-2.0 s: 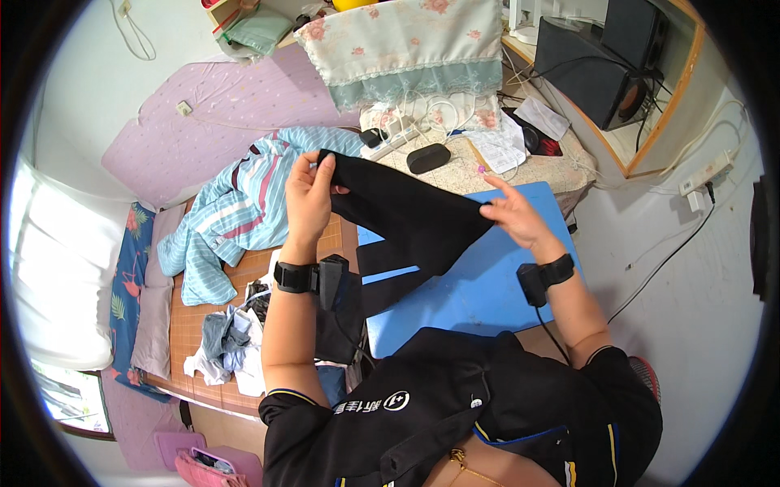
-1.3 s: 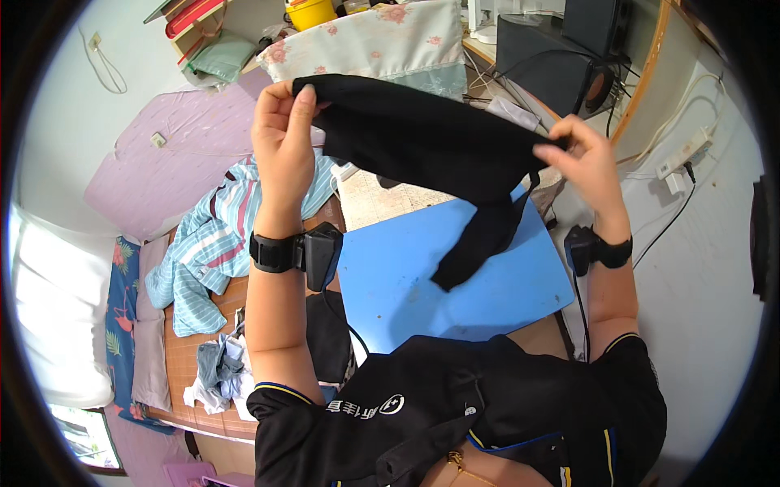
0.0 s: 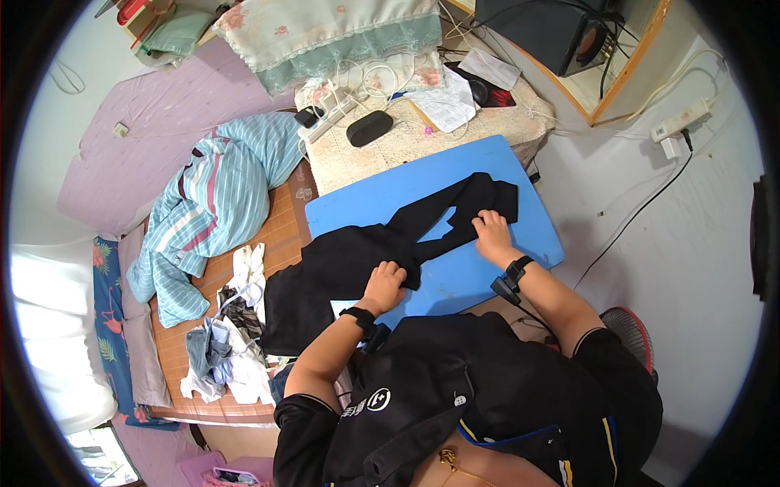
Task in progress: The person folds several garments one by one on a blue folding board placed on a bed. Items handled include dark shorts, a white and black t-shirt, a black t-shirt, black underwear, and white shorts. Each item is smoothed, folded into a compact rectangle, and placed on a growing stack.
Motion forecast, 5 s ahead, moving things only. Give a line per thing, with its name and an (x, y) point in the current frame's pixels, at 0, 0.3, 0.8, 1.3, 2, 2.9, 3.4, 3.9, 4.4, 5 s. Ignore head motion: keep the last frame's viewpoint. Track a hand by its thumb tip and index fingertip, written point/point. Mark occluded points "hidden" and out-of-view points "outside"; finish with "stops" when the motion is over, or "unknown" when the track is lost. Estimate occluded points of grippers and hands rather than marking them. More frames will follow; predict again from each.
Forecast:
black leggings: (392, 241) (394, 235) (405, 230) (367, 218) (355, 229) (351, 242) (349, 246) (353, 253) stops
left hand: (404, 292)/(403, 277) (384, 273)/(378, 267) (322, 252)/(319, 254) (255, 219)/(253, 221) (273, 191)/(268, 191) (254, 250)/(253, 253) (253, 261)/(253, 264) (253, 267)/(252, 271) (254, 263)/(254, 267) (258, 264)/(258, 267)
right hand: (481, 234)/(475, 221) (494, 211)/(488, 191) (480, 221)/(484, 215) (461, 206)/(462, 205) (430, 252)/(432, 239) (434, 263)/(435, 249) (440, 233)/(443, 234) (459, 230)/(459, 219) (440, 255)/(440, 251) (446, 256)/(443, 252)

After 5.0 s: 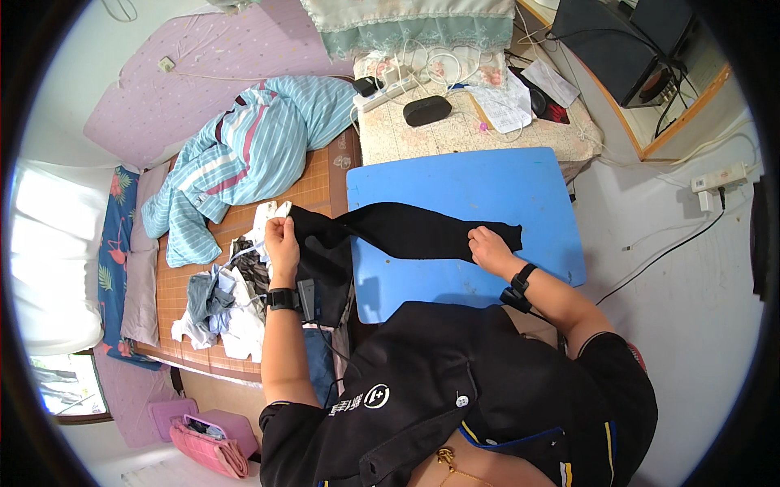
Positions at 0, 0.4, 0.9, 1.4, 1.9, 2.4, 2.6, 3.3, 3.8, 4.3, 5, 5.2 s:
black leggings: (392, 228) (393, 226) (392, 227) (394, 226) (426, 178) (447, 222) (457, 217) (459, 222) (462, 226) (465, 231) stops
left hand: (288, 219)/(288, 222) (289, 218)/(288, 221) (286, 220)/(285, 225) (284, 213)/(283, 218) (316, 163)/(311, 164) (402, 274)/(402, 271) (404, 244)/(405, 238) (410, 257)/(402, 226) (404, 259)/(397, 227) (404, 258)/(394, 223) (412, 252)/(405, 245) (428, 260)/(425, 254)
right hand: (476, 252)/(474, 248) (473, 250)/(473, 245) (482, 231)/(480, 224) (495, 239)/(498, 233) (556, 178)/(562, 174) (566, 240)/(565, 234) (574, 238)/(575, 239) (572, 221)/(573, 224) (578, 216)/(578, 219) (581, 221)/(581, 224) (600, 214)/(600, 212) (604, 209)/(602, 206)

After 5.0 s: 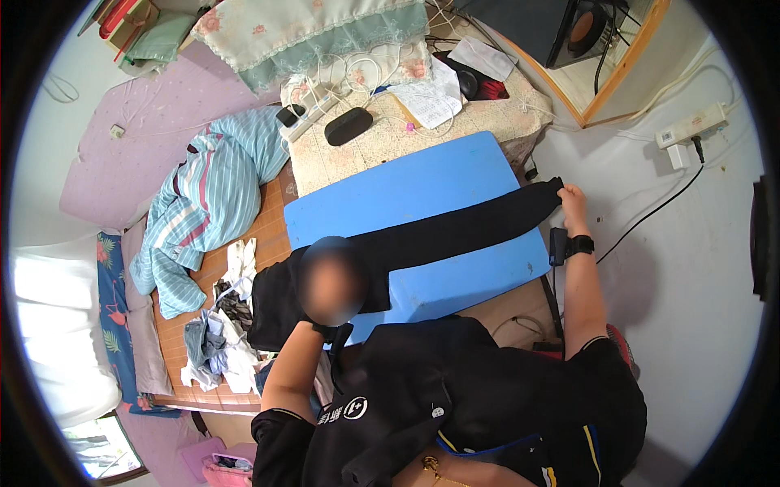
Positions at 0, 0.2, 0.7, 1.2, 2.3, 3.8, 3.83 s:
black leggings: (408, 243) (408, 244) (397, 249) (392, 252) (390, 260) stops
left hand: (358, 275)/(350, 269) (373, 280)/(368, 275) (375, 281)/(370, 277) (376, 290)/(373, 278) (343, 276)/(348, 270) (351, 264)/(347, 261) (352, 263)/(347, 261)
right hand: (560, 188)/(560, 186) (561, 184)/(559, 180) (427, 232)/(426, 227) (481, 212)/(489, 203) (365, 259)/(368, 246) (432, 214)/(432, 209) (432, 215)/(432, 210)

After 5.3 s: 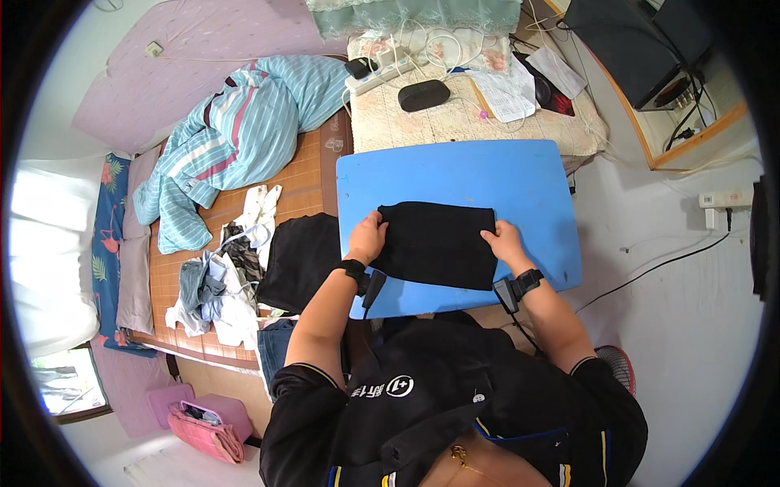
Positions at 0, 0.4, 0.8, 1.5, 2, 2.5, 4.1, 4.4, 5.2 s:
black leggings: (436, 245) (438, 243) (334, 254) (294, 274) (297, 263) stops
white collared shirt: (236, 319) (236, 319) (236, 319) (236, 319) (236, 319) (244, 318) (412, 199) (430, 198) (468, 200)
left hand: (386, 224)/(379, 220) (400, 238)/(383, 232) (311, 273)/(304, 280) (313, 302)/(302, 289) (258, 296)/(257, 295) (260, 296)/(253, 305) (367, 246)/(360, 226) (377, 249)/(379, 234) (385, 209)/(376, 213)
right hand: (481, 231)/(492, 234) (478, 228)/(483, 223) (365, 212)/(366, 201) (320, 287)/(308, 272) (281, 273)/(284, 272) (273, 259)/(275, 262) (517, 206)/(508, 207) (497, 242)/(503, 231) (492, 253)/(492, 237)

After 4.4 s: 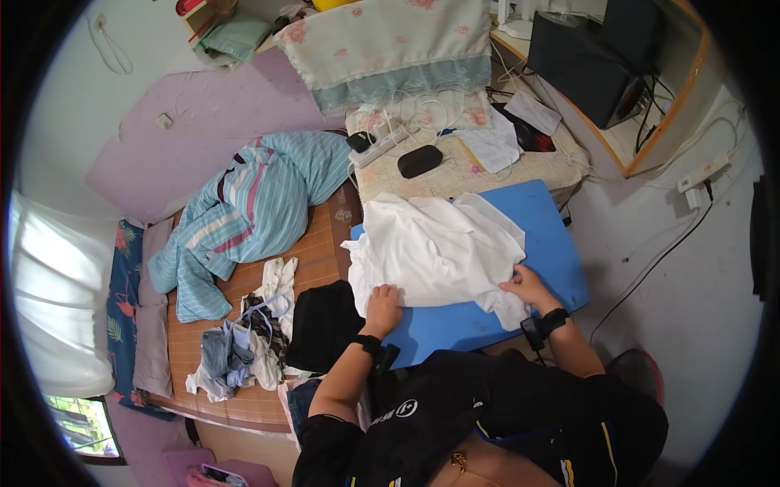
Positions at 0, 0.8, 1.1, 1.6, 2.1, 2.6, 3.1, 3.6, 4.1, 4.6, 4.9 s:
white collared shirt: (439, 253) (473, 249) (472, 256) (469, 269) (470, 274) (477, 290) (483, 431) (456, 286) (458, 281) (462, 297) (459, 294)
left hand: (396, 306)/(397, 292) (400, 269)/(392, 273) (396, 279)/(394, 270) (421, 289)/(429, 273) (427, 295)/(437, 284) (402, 252)/(401, 250) (270, 300)/(278, 291) (372, 195)/(368, 201) (422, 327)/(411, 293) (417, 333)/(405, 309) (409, 267)/(394, 262)
right hand: (504, 282)/(508, 272) (501, 293)/(498, 278) (504, 286)/(503, 285) (529, 265)/(521, 270) (529, 278)/(526, 277) (548, 280)/(547, 270) (675, 253)/(666, 241) (547, 184)/(546, 186) (494, 306)/(496, 282) (510, 320)/(511, 307) (494, 260)/(501, 254)

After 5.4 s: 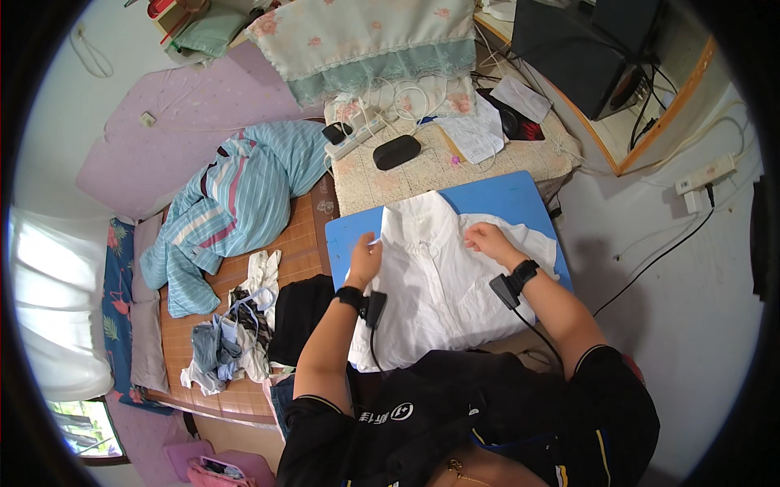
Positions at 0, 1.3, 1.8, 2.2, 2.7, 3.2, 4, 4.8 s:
white collared shirt: (433, 282) (436, 285) (421, 291) (432, 291) (431, 287) (432, 283) (438, 279) (427, 259)
left hand: (380, 246)/(373, 234) (338, 323)/(333, 327) (330, 285)/(333, 288) (369, 288)/(368, 284) (396, 332)/(380, 289) (392, 308)/(376, 262) (367, 232)/(364, 222) (365, 293)/(366, 276)
right hand: (468, 232)/(466, 235) (553, 244)/(554, 246) (461, 274)/(461, 273) (490, 278)/(489, 279) (487, 281)/(495, 260) (484, 254)/(492, 232) (470, 203)/(470, 198) (500, 262)/(489, 254)

